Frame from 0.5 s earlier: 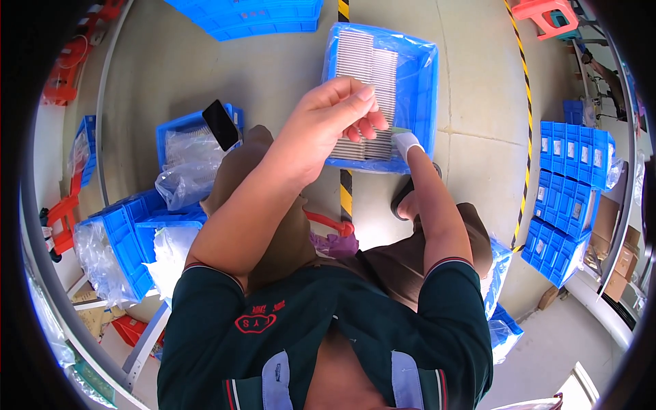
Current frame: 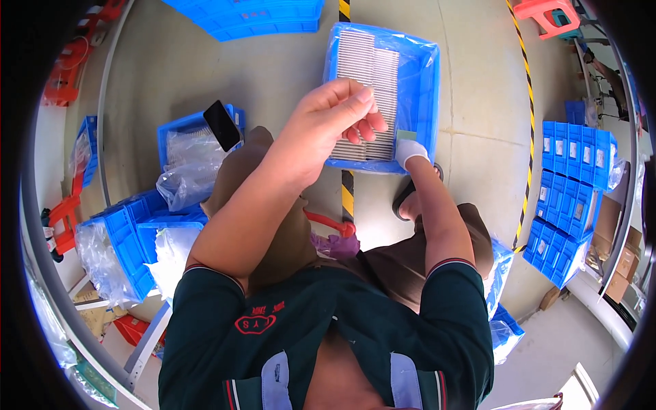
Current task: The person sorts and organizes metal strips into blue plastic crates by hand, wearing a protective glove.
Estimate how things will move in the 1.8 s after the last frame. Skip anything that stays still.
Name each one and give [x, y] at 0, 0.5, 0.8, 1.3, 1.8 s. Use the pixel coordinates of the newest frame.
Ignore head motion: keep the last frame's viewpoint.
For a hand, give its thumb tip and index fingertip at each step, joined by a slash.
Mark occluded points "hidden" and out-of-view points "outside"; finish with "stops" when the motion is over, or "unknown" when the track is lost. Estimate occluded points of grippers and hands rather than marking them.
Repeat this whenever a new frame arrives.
left hand: [366, 92]/[375, 111] [373, 83]/[376, 97] [368, 87]/[369, 93] [350, 116]/[345, 124] [322, 132]/[317, 141]
right hand: [402, 149]/[401, 149] [441, 147]/[442, 144] [509, 245]/[511, 239] [459, 314]/[454, 315] [464, 304]/[464, 305]

